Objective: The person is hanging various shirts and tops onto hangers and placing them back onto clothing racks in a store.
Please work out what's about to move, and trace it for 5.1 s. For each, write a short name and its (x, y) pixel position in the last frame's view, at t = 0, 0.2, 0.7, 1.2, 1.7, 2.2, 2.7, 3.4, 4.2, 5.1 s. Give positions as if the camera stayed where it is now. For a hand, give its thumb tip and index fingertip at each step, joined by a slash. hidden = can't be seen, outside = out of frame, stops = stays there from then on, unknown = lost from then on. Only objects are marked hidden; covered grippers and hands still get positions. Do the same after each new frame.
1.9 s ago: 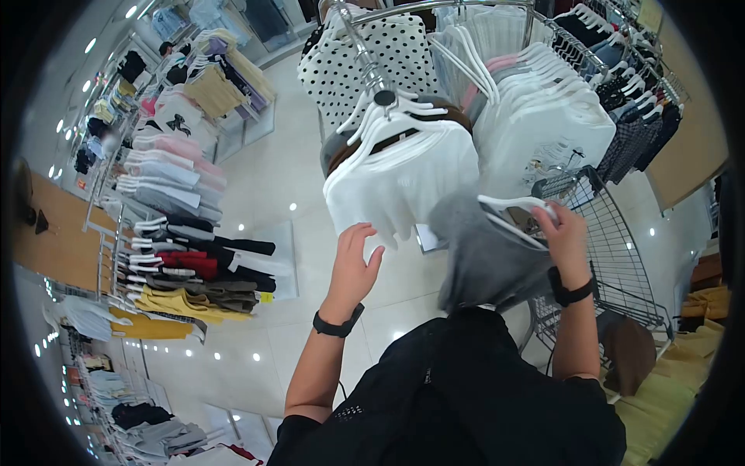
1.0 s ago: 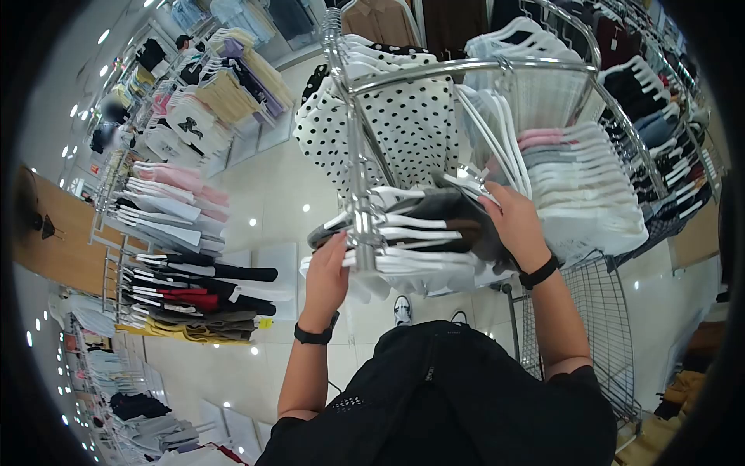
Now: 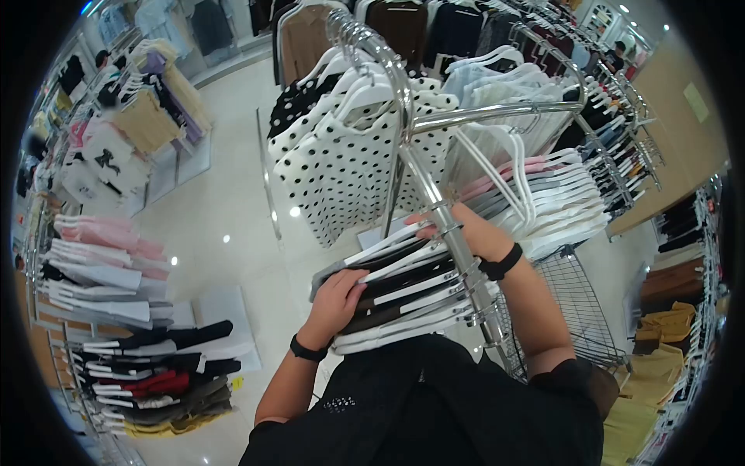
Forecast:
white plastic hanger: (503, 172) (503, 172) (503, 163) (543, 165) (588, 266) (576, 378) (621, 364) (665, 367) hidden (624, 404)
brown top: (603, 387) (603, 387) (603, 387) (603, 387) (603, 387) (603, 387) (598, 392) (610, 396) (603, 436) outside
left hand: (364, 284)/(366, 271) (359, 279)/(363, 269) (326, 314)/(326, 313) (373, 398)/(370, 397) (390, 387)/(387, 386) (409, 415)/(405, 412) (451, 416)/(445, 416) (476, 430)/(472, 430) (587, 456)/(592, 444) outside
right hand: (427, 235)/(413, 221) (473, 219)/(470, 199) (528, 197)/(531, 189) (556, 211)/(555, 213) (567, 323)/(566, 324) (580, 398)/(573, 400) (617, 379)/(608, 377) (654, 381)/(646, 383) (668, 418)/(655, 428) (603, 423)/(583, 429)

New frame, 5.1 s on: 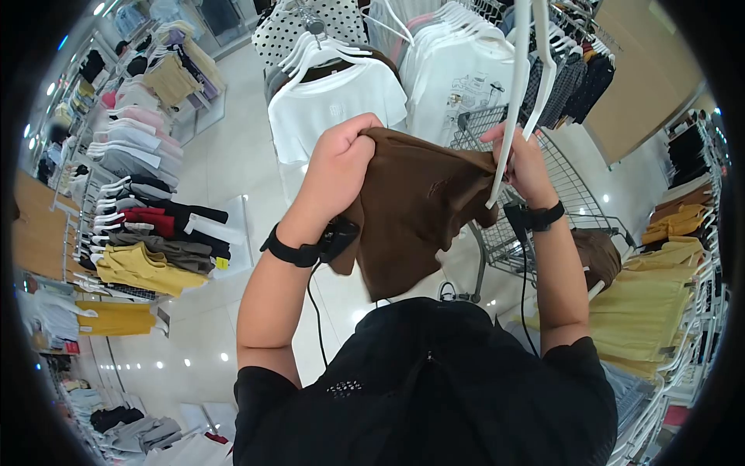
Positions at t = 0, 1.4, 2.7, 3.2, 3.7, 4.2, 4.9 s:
white plastic hanger: (526, 87) (544, 99) (451, 133) (420, 206) (361, 208) (355, 204) (390, 132)
brown top: (413, 210) (490, 192) (414, 190) (399, 227) (376, 229) (362, 234) (391, 144)
left hand: (373, 141)/(388, 145) (507, 129)/(493, 147) (408, 110)/(403, 133) (357, 195)/(350, 200) (327, 219)/(322, 217) (314, 221)/(310, 224) (365, 120)/(360, 117)
right hand: (513, 118)/(488, 137) (607, 130)/(591, 118) (515, 121)/(493, 131) (441, 184)/(443, 191) (366, 187)/(368, 189) (398, 201)/(397, 193) (439, 114)/(437, 104)

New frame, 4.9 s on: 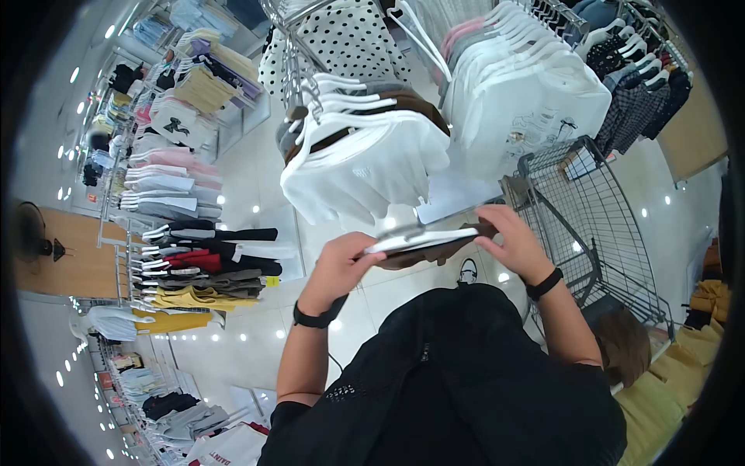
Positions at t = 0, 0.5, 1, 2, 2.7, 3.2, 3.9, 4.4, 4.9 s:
white plastic hanger: (421, 238) (481, 158) (471, 78) (350, 43) (336, 52) (343, 74) (327, 81) stops
brown top: (421, 253) (458, 197) (502, 149) (392, 83) (401, 113) (384, 127) (361, 115) stops
left hand: (381, 252)/(377, 245) (393, 178)/(394, 160) (309, 145)/(287, 127) (290, 161)/(290, 134) (299, 136)/(305, 119) (297, 138)/(301, 119) (359, 271)/(361, 273) (272, 171)/(280, 174) (296, 41)/(298, 34)
right hand: (481, 232)/(482, 214) (527, 165)/(529, 160) (500, 91)/(509, 92) (373, 43)/(379, 39) (357, 39)/(355, 34) (361, 68)/(357, 64) (433, 81)/(437, 66) (417, 72)/(421, 59) (444, 66)/(441, 65)

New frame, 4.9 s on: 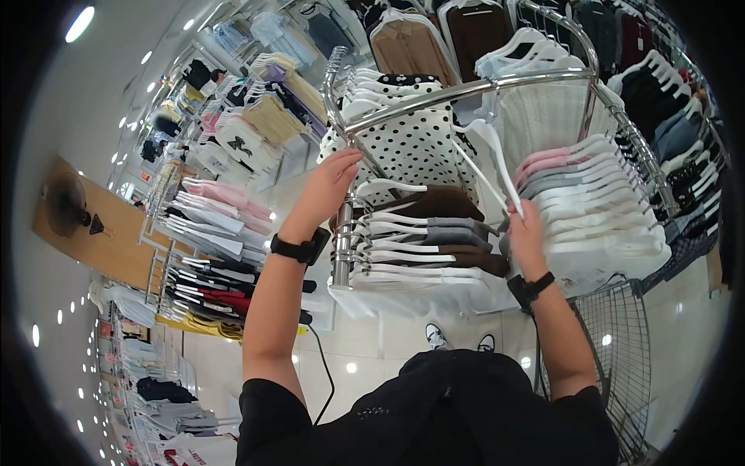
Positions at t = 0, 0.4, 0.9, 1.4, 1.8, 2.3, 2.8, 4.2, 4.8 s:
white plastic hanger: (388, 189) (390, 206) (398, 213) (398, 213) (398, 213) (398, 213) (398, 213) hidden hidden
brown top: (425, 205) (429, 218) (444, 225) (444, 225) (444, 225) (444, 225) (444, 225) hidden hidden
white plastic hanger: (491, 163) (510, 148) (523, 225) (516, 243) (534, 239) (539, 266) (499, 308) (613, 420) (619, 449)
left hand: (355, 165)/(358, 151) (369, 192)/(374, 172) (364, 182)/(372, 161) (383, 221)/(368, 184) unknown
right hand: (512, 212)/(510, 209) (536, 205)/(531, 201) (522, 292)/(517, 290) (521, 307)/(517, 305) (518, 314)/(514, 312) (508, 317)/(506, 316) (496, 361)/(496, 357) (614, 439)/(604, 443) (615, 462)/(606, 464)

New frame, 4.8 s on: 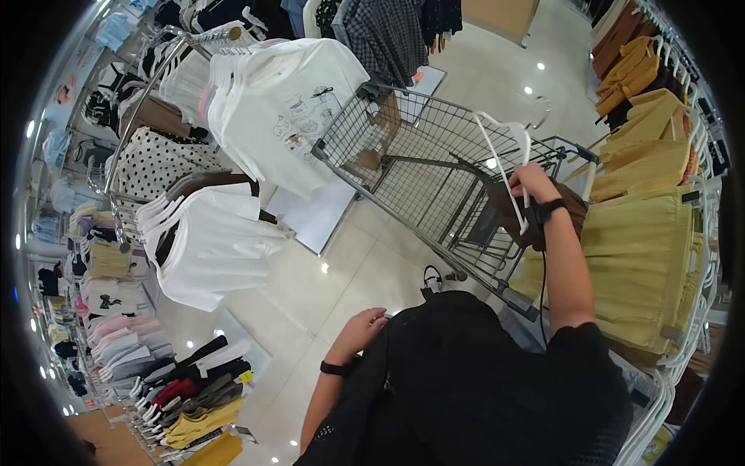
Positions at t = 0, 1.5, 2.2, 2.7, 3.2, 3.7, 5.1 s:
white plastic hanger: (506, 161) (228, 322) (278, 253) (191, 289) (179, 309) (201, 383) (237, 375)
brown top: (533, 212) (238, 398) (265, 361) (274, 367) (230, 422) (218, 455) (241, 392)
left hand: (382, 317)/(383, 308) (200, 379)/(201, 378) (229, 343)/(223, 337) (219, 365)/(214, 359) (201, 404)/(200, 401) (190, 445)/(188, 447) (224, 378)/(218, 373)
right hand: (517, 168)/(512, 180) (268, 344)/(264, 346) (343, 213)/(317, 244) (241, 230)/(247, 282) (184, 286)/(198, 330) (188, 349)/(204, 374) (229, 363)/(241, 361)

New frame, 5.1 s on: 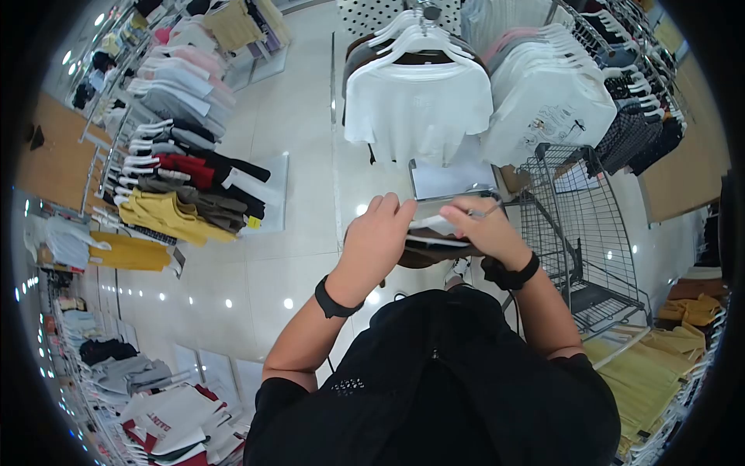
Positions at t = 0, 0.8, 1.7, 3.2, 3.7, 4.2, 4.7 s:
white plastic hanger: (433, 228) (519, 116) (557, 49) outside outside (404, 14) (403, 11)
brown top: (425, 249) (517, 136) (561, 68) outside (417, 7) (397, 25) (395, 21)
left hand: (407, 217)/(409, 205) (489, 111)/(485, 107) (482, 78)/(487, 68) (362, 61)/(369, 54) (368, 57)/(377, 53) (365, 45)/(364, 47) (358, 44)/(352, 44)
right hand: (446, 210)/(450, 220) (562, 132)/(557, 123) (596, 86)/(592, 75) outside outside (455, 18)/(451, 15) (453, 38)/(450, 42)

